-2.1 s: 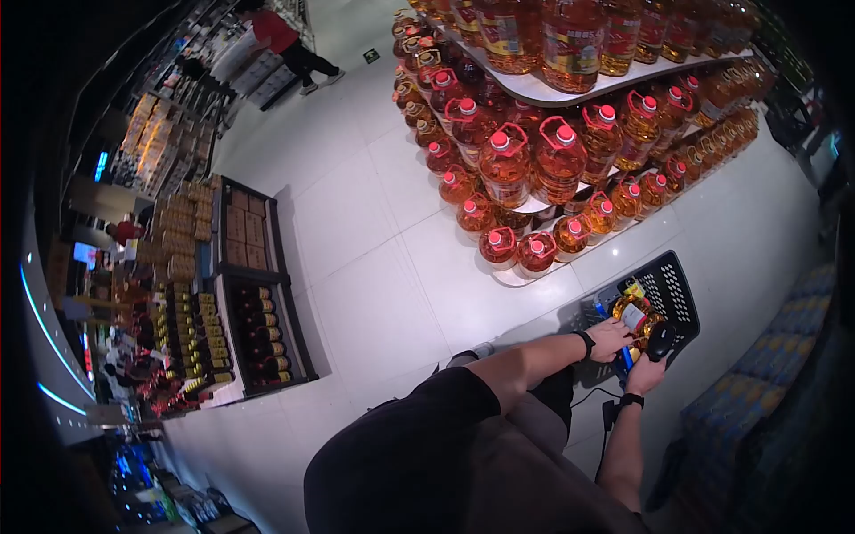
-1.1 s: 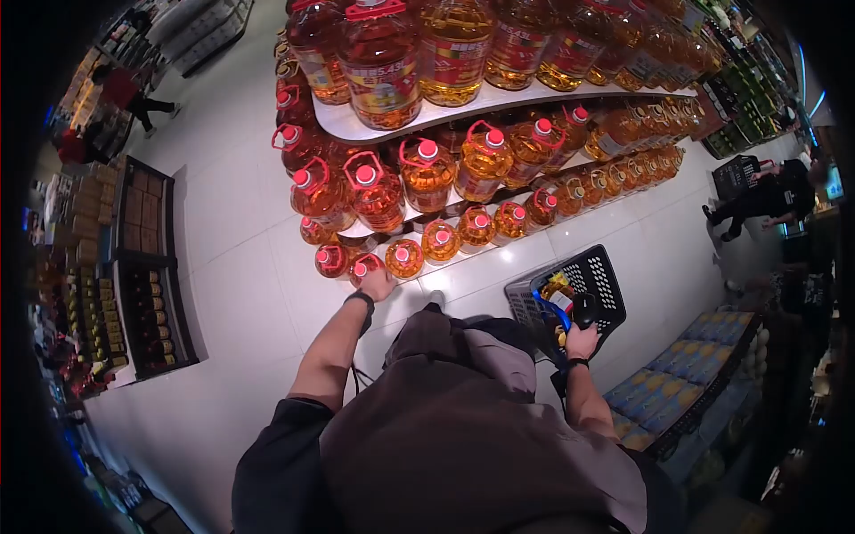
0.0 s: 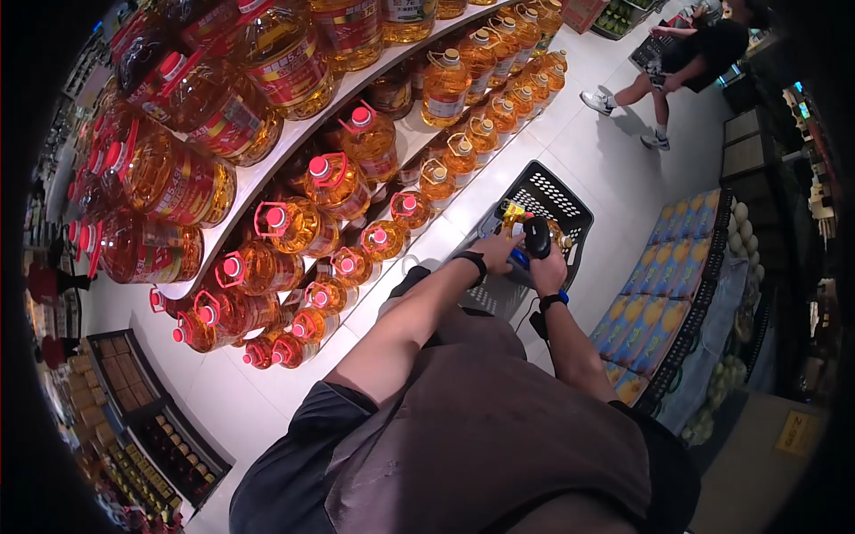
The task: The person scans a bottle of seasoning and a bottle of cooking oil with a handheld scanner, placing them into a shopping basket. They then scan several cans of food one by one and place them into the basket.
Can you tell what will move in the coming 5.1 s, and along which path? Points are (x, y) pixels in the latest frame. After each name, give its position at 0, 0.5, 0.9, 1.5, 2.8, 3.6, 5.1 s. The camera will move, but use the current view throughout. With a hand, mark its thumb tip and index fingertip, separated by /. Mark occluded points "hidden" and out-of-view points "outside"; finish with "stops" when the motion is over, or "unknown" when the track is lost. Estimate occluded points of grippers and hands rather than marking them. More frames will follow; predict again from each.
gray shopping basket with blue handle: (534, 230) (531, 219) (562, 207) (556, 200) (558, 208) (553, 198) (524, 214)
black handheld barcode scanner: (537, 238) (580, 263) (592, 244) (591, 253) (627, 207) (636, 179) (690, 175)
left hand: (511, 269)/(522, 233) (515, 270)/(517, 261) (534, 254)/(530, 248) (522, 239)/(517, 234) (543, 251)/(523, 251) (551, 249)/(529, 256) (566, 219)/(551, 225)
right hand: (537, 252)/(545, 248) (570, 274)/(578, 277) (581, 250)/(587, 254) (584, 260)/(585, 264) (630, 216)/(632, 215) (641, 186)/(643, 186) (689, 183)/(687, 182)

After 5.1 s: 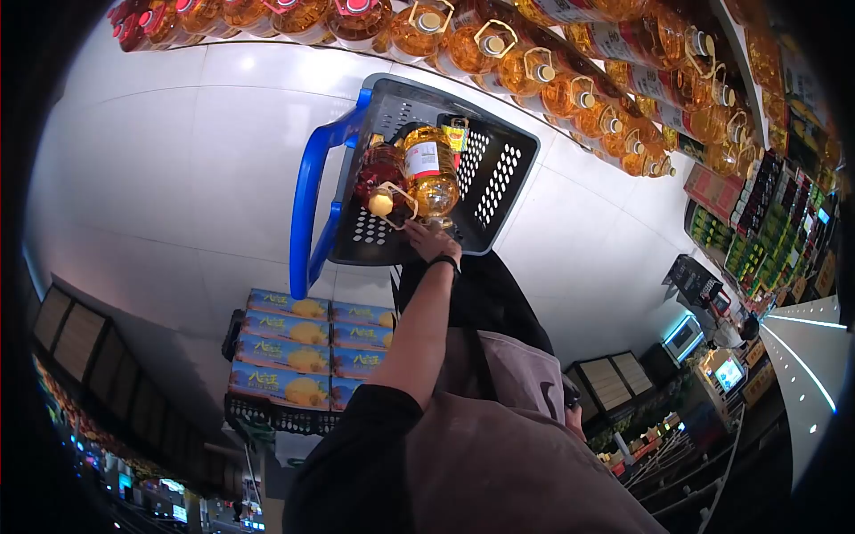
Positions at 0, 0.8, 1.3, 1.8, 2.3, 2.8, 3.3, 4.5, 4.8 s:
black handheld barcode scanner: (570, 396) (612, 328) (629, 293) (629, 271) (659, 260) (664, 264) (682, 258) (656, 265) (661, 325)
large yellow cooking oil bottle: (430, 174) (451, 185) (545, 285) (700, 305) outside outside outside outside outside
left hand: (447, 237)/(430, 217) (466, 195)/(463, 202) (561, 417)/(564, 415) unknown
right hand: (559, 398)/(561, 392) (571, 365)/(568, 360) (622, 296)/(620, 299) (622, 277)/(621, 280) (653, 265)/(650, 268) (658, 269)/(655, 273) (677, 264)/(674, 269) (651, 274)/(650, 275) (654, 333)/(655, 337)

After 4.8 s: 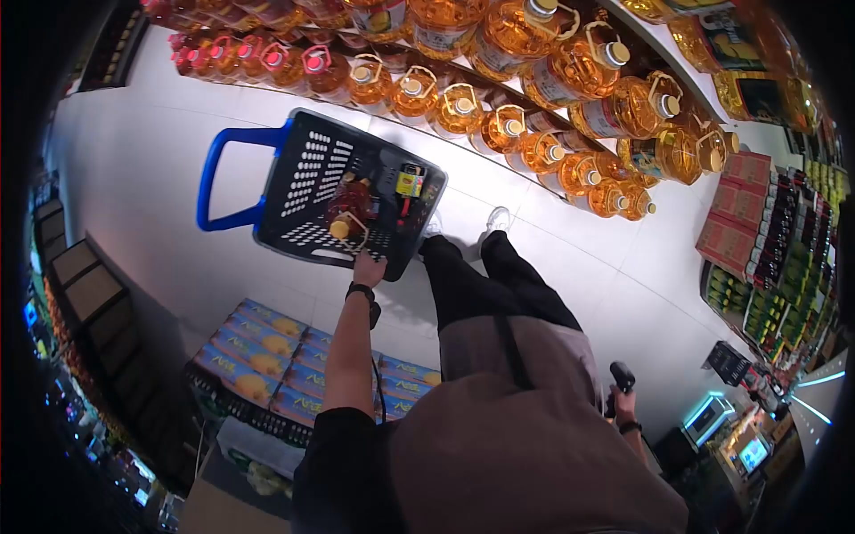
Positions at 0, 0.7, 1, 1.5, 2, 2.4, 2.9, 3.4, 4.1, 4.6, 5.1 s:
black handheld barcode scanner: (621, 376) (582, 413) (568, 403) (588, 379) (684, 316) (722, 302) (758, 248) (761, 217) (768, 152) (776, 122) (754, 74)
reddish-amber oil bottle with gold cap: (349, 211) (366, 221) (384, 244) (535, 336) (716, 330) (761, 307) (777, 247) (782, 165) (725, 51) (718, 40) (711, 37)
left hand: (385, 258)/(365, 246) (357, 230)/(353, 233) (385, 270)/(385, 274) (633, 444)/(602, 454) (766, 380)/(757, 379) (795, 336)/(791, 331) (820, 247)/(814, 254) (817, 165)/(814, 171) (756, 35)/(760, 46) (745, 24)/(748, 33) (745, 41)/(739, 40)
right hand: (612, 386)/(613, 392) (573, 420)/(573, 423) (559, 407)/(557, 409) (583, 382)/(581, 384) (683, 320)/(674, 316) (721, 296)/(717, 292) (757, 250)/(753, 252) (760, 220)/(757, 221) (766, 154)/(767, 158) (775, 125)/(776, 128) (756, 81)/(758, 83)

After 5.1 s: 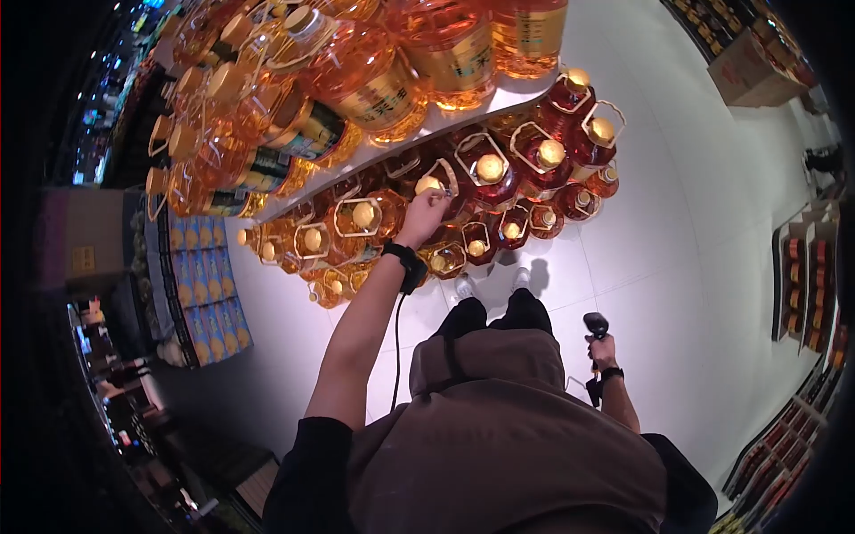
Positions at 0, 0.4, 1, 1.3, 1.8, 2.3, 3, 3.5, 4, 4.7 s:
black handheld barcode scanner: (596, 326) (573, 293) (383, 337) (390, 339) (230, 290) (244, 284) (218, 202) (197, 196) (192, 199) (178, 202)
left hand: (446, 201)/(444, 199) (394, 385)/(398, 387) (388, 445)/(394, 443) (327, 421)/(332, 420) (263, 395)/(268, 395) (224, 350)/(227, 352) (174, 246)/(177, 248) (168, 210)/(170, 212) (181, 132)/(183, 131) (181, 134)/(181, 133)
right hand: (587, 337)/(589, 342) (568, 306)/(574, 305) (388, 349)/(394, 341) (392, 353)/(400, 346) (231, 299)/(236, 294) (241, 289)/(246, 293) (215, 207)/(219, 209) (194, 200)/(196, 203) (189, 198)/(192, 202) (179, 198)/(179, 201)

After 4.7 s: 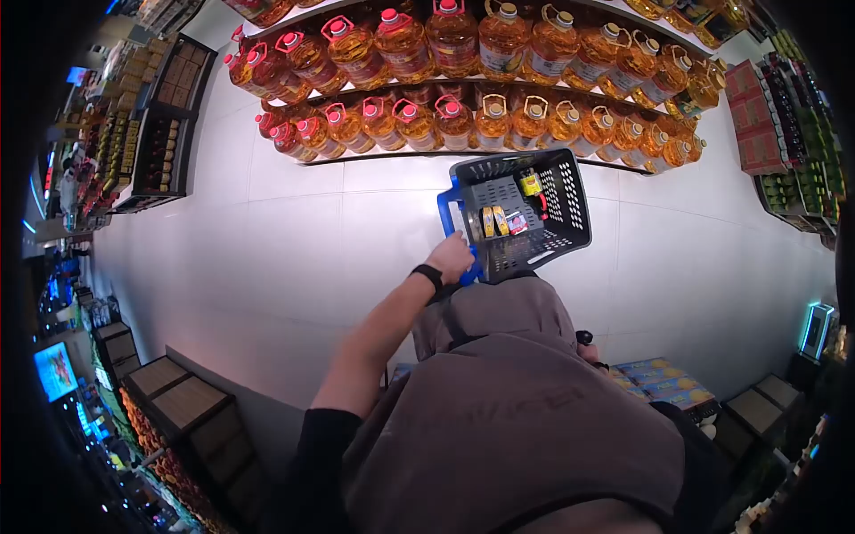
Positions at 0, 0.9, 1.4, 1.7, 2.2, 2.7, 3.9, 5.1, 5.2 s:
gray shopping basket with blue handle: (518, 216) (378, 281) (353, 299) (327, 287) (277, 261) (240, 237) (206, 148) (217, 58) (219, 53)
black handheld barcode scanner: (584, 339) (408, 248) (320, 318) (293, 307) (226, 282) (184, 246) (156, 147) (177, 47) (182, 41)
left hand: (456, 267)/(455, 267) (432, 293)/(415, 290) (378, 301)/(376, 299) (336, 333)/(331, 331) (253, 304)/(252, 306) (200, 267)/(200, 269) (156, 165)/(157, 166) (173, 62)/(173, 62) (176, 55)/(176, 55)
right hand: (575, 337)/(577, 342) (429, 260)/(424, 245) (336, 307)/(323, 305) (311, 308)/(300, 300) (236, 281)/(230, 275) (190, 246)/(187, 241) (157, 149)/(157, 146) (177, 49)/(178, 47) (182, 43)/(183, 40)

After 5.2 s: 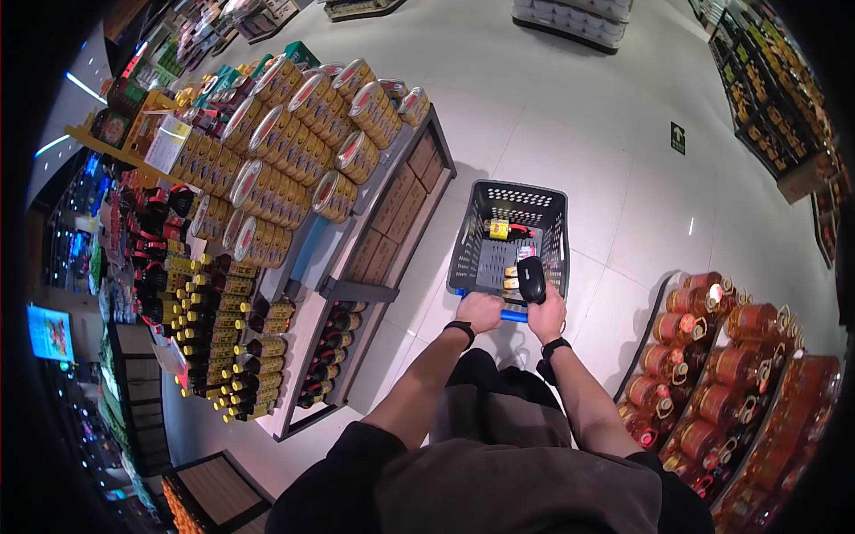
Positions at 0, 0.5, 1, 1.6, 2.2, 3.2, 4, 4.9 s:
gray shopping basket with blue handle: (512, 246) (513, 120) (498, 54) (444, 30) (399, 25) (338, 36) (336, 50) (332, 47)
black handheld barcode scanner: (532, 279) (546, 140) (529, 59) (473, 25) (421, 16) (352, 28) (348, 34) (348, 34)
left hand: (497, 316)/(494, 310) (522, 171)/(518, 170) (523, 85)/(519, 89) (486, 38)/(481, 41) (435, 27)/(431, 30) (365, 31)/(356, 34) (324, 69)/(314, 73) (323, 71)/(313, 74)
right hand: (537, 300)/(539, 284) (553, 154)/(552, 143) (536, 65)/(535, 61) (484, 26)/(479, 23) (430, 15)/(427, 14) (360, 25)/(356, 26) (355, 31)/(352, 32) (355, 30)/(350, 33)

